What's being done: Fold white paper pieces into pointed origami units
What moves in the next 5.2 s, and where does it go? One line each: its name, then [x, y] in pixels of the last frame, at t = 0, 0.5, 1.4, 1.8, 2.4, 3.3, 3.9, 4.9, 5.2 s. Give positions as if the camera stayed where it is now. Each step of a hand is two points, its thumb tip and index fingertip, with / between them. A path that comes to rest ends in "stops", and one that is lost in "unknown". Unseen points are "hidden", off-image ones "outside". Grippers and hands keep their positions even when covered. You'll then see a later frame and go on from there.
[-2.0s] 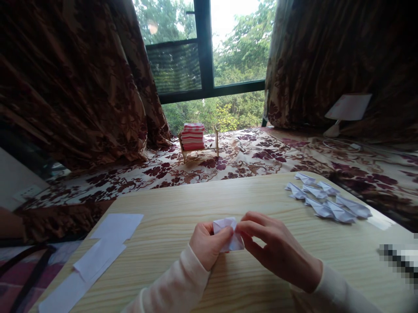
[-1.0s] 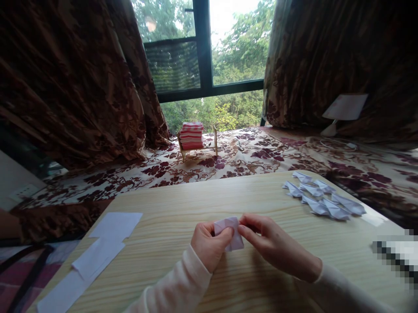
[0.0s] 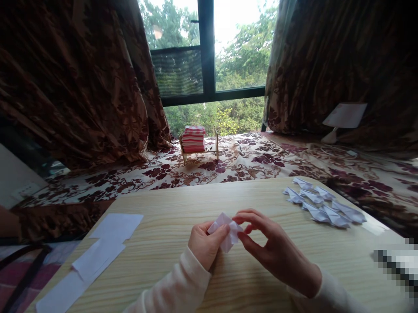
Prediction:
white folded paper piece: [227, 230] [227, 233] [231, 239] [232, 241] [232, 238] [233, 237] [233, 231] [231, 232] [230, 234]
left hand: [234, 225]/[232, 231] [236, 229]/[234, 236] [239, 234]/[236, 246] [238, 237]/[237, 249] [235, 238]/[236, 248] [240, 240]/[245, 245] [241, 231]/[239, 238] [234, 226]/[237, 231] [236, 228]/[237, 233]
right hand: [243, 233]/[233, 220] [240, 234]/[233, 235] [240, 235]/[240, 242] [241, 234]/[243, 243] [241, 233]/[241, 242] [241, 225]/[251, 244] [241, 223]/[246, 239] [238, 227]/[237, 232] [241, 231]/[239, 233]

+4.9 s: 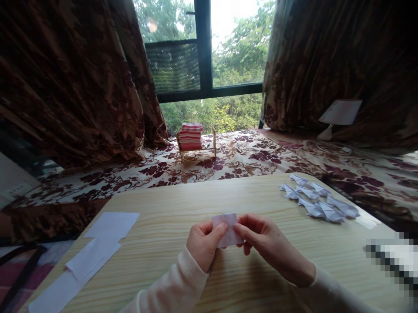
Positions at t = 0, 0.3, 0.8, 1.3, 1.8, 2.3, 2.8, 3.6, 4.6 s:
white folded paper piece: [227, 230] [227, 231] [227, 233] [226, 232] [223, 230] [227, 234] [224, 219] [221, 225] [226, 233]
left hand: [230, 223]/[234, 227] [233, 225]/[234, 230] [235, 229]/[235, 234] [232, 226]/[233, 233] [228, 225]/[230, 230] [232, 229]/[231, 239] [225, 219]/[229, 228] [229, 221]/[230, 226] [238, 230]/[237, 229]
right hand: [234, 224]/[233, 229] [237, 228]/[235, 230] [237, 232]/[234, 236] [236, 235]/[234, 242] [240, 231]/[233, 234] [231, 230]/[237, 243] [230, 226]/[232, 238] [238, 232]/[228, 224] [237, 231]/[236, 238]

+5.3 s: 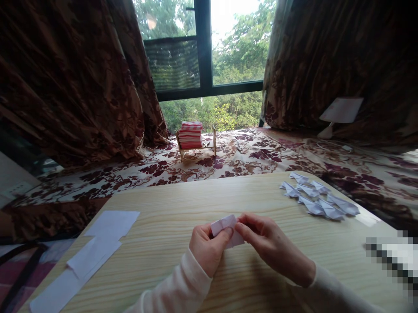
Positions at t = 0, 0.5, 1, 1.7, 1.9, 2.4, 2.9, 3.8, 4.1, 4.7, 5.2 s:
white folded paper piece: [227, 230] [233, 232] [232, 232] [230, 225] [233, 224] [234, 217] [233, 218] [223, 216] [225, 218] stops
left hand: [238, 229]/[239, 227] [236, 222]/[239, 235] [230, 222]/[232, 227] [231, 218]/[231, 231] [227, 216]/[227, 229] [228, 216]/[227, 230] [236, 227]/[231, 237] [231, 220]/[226, 220] [233, 223]/[228, 219] [236, 227]/[233, 230] [233, 227]/[232, 230]
right hand: [234, 224]/[235, 236] [237, 220]/[244, 237] [238, 217]/[244, 236] [238, 216]/[238, 229] [240, 215]/[241, 228] [241, 215]/[241, 223] [239, 217]/[239, 224] [240, 215]/[242, 223] [236, 222]/[236, 231] [236, 224]/[240, 235] [238, 227]/[237, 226]

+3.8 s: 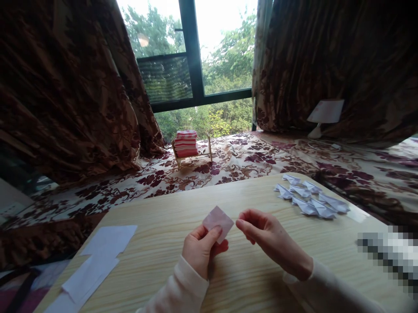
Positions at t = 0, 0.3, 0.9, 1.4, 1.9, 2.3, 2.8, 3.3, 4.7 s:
white folded paper piece: [218, 223] [220, 226] [221, 228] [220, 228] [221, 230] [222, 238] [230, 221] [227, 235] [235, 244]
left hand: [225, 227]/[222, 228] [228, 230]/[224, 226] [231, 234]/[229, 237] [229, 234]/[228, 237] [230, 229]/[231, 235] [233, 237]/[234, 242] [220, 223]/[221, 228] [226, 227]/[225, 234] [233, 237]/[232, 248]
right hand: [234, 222]/[237, 229] [230, 229]/[231, 238] [231, 231]/[235, 241] [233, 234]/[232, 233] [231, 238]/[228, 242] [227, 234]/[227, 238] [236, 217]/[233, 222] [233, 220]/[236, 239] [232, 227]/[232, 237]

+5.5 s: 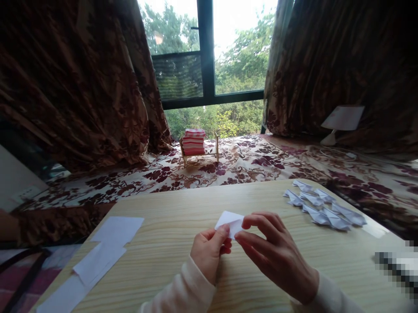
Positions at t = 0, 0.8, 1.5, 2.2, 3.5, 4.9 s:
white folded paper piece: [229, 224] [229, 221] [228, 229] [229, 228] [236, 242] [237, 242]
left hand: [230, 224]/[233, 236] [238, 231]/[241, 239] [245, 236]/[246, 234] [227, 221]/[227, 221] [235, 232]/[238, 235] [234, 231]/[234, 238]
right hand: [245, 237]/[237, 239] [240, 231]/[241, 234] [237, 234]/[238, 245] [241, 226]/[243, 243] [245, 237]/[230, 234] [240, 234]/[241, 239]

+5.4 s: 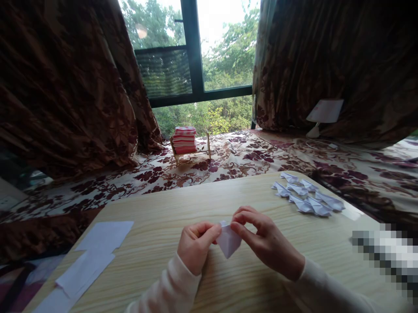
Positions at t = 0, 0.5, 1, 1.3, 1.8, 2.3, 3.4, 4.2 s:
white folded paper piece: [228, 239] [228, 234] [219, 221] [222, 222] [225, 224] [223, 223] [223, 221] [227, 221]
left hand: [223, 226]/[223, 239] [221, 231]/[218, 242] [215, 225]/[214, 231] [220, 227]/[220, 235] [226, 234]/[228, 246] [223, 232]/[223, 245] [223, 232]/[224, 243] [228, 232]/[228, 244]
right hand: [233, 223]/[238, 237] [238, 217]/[233, 220] [230, 234]/[219, 234] [231, 231]/[226, 235] [232, 226]/[231, 230] [231, 226]/[231, 216] [231, 220]/[228, 226] [229, 221]/[231, 233]

